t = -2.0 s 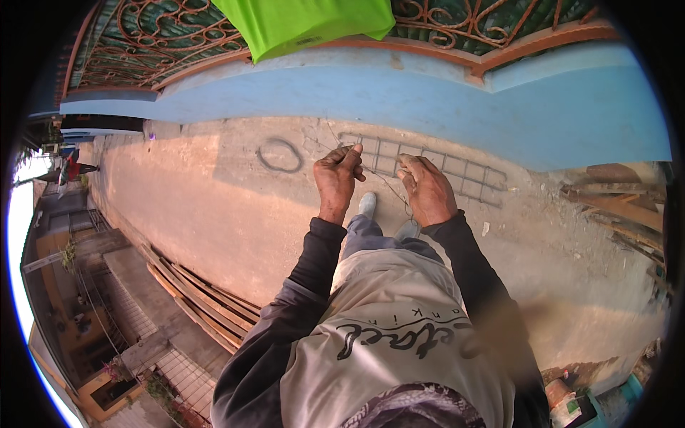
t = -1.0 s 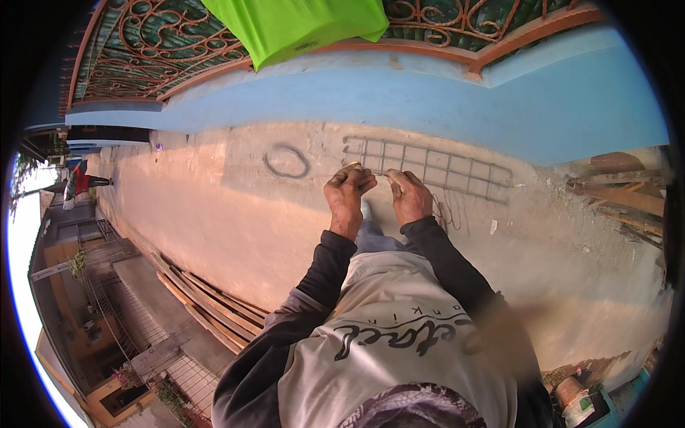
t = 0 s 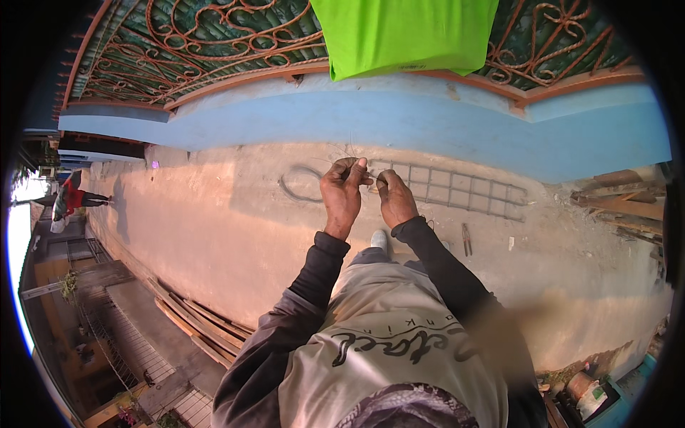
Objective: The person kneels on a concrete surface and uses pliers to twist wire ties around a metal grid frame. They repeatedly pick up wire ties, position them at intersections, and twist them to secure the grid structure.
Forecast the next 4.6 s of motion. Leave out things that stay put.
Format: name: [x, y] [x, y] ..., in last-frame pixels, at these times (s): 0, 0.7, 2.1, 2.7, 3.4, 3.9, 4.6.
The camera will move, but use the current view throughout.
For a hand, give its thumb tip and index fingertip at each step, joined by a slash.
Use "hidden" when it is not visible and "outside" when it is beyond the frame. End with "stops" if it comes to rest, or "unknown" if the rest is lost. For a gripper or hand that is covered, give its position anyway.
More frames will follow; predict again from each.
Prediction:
thin metal tie wire: [372, 178] [392, 191] [343, 161] [303, 154] [329, 136] [361, 130] [352, 95]
left hand: [365, 162]/[364, 165] [383, 173]/[380, 178] [325, 144]/[329, 152] [290, 134]/[291, 144] [316, 118]/[313, 132] [349, 111]/[343, 125] [345, 78]/[334, 92]
right hand: [383, 183]/[384, 179] [402, 197]/[400, 202] [355, 167]/[356, 162] [314, 161]/[321, 170] [344, 143]/[343, 145] [378, 136]/[371, 141] [367, 113]/[367, 103]

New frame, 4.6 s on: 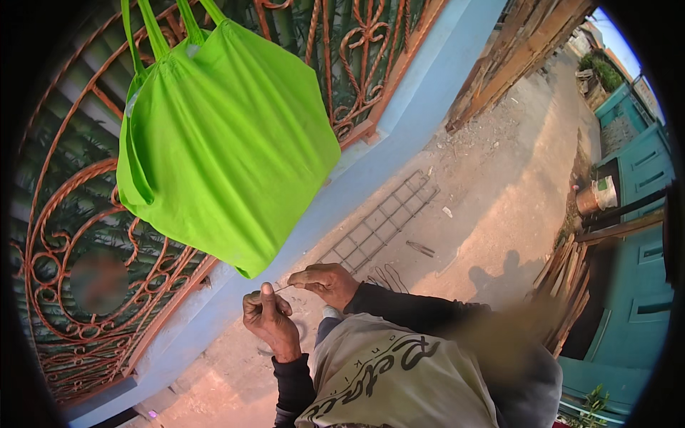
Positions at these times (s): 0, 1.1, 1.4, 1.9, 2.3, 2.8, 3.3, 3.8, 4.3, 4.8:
thin metal tie wire: [283, 288] hidden hidden hidden [441, 324] [376, 270] [365, 264] [351, 244] [337, 264] [344, 285]
left hand: [268, 284]/[270, 300] [314, 368]/[304, 376] [337, 387]/[337, 393] [383, 412]/[386, 414] [373, 421]/[369, 427] [340, 326]/[341, 325] [315, 301]/[315, 304] [313, 296]/[313, 298] [316, 301]/[315, 303] [319, 303]/[318, 304]
right hand: [303, 287]/[295, 280] [391, 335]/[394, 334] [417, 345]/[417, 343] [446, 368]/[445, 368] [449, 329]/[451, 330] [377, 280]/[374, 279] [366, 270]/[363, 273] [353, 250]/[349, 252] [339, 267]/[338, 271] [343, 284]/[344, 287]

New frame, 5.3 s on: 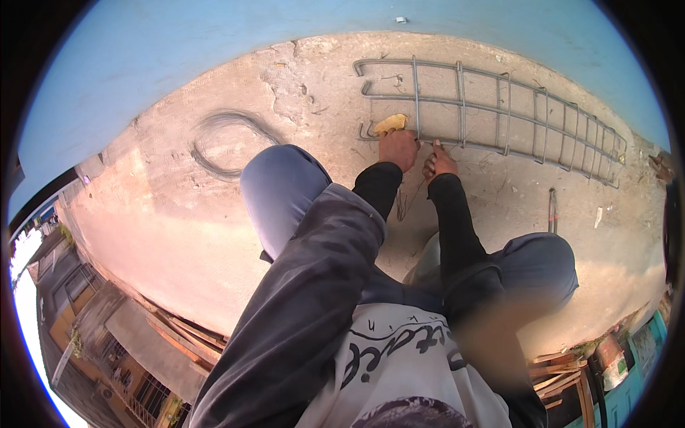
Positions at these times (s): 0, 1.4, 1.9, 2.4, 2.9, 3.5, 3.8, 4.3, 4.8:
thin metal tie wire: [427, 142] [418, 138] [415, 137] stops
left hand: [426, 143]/[419, 140] [420, 138]/[421, 125] [415, 143]/[414, 137] [416, 145]/[410, 137] [413, 149]/[410, 138] [412, 132]/[407, 122] [410, 136]/[409, 123] [406, 134]/[410, 131] [413, 135]/[412, 133]
right hand: [442, 142]/[440, 147] [417, 143]/[415, 137] [419, 134]/[412, 139] [418, 135]/[416, 142] [419, 139]/[416, 144] [417, 139]/[422, 141] [415, 140]/[419, 138] [415, 141]/[419, 139] [413, 146]/[417, 140]

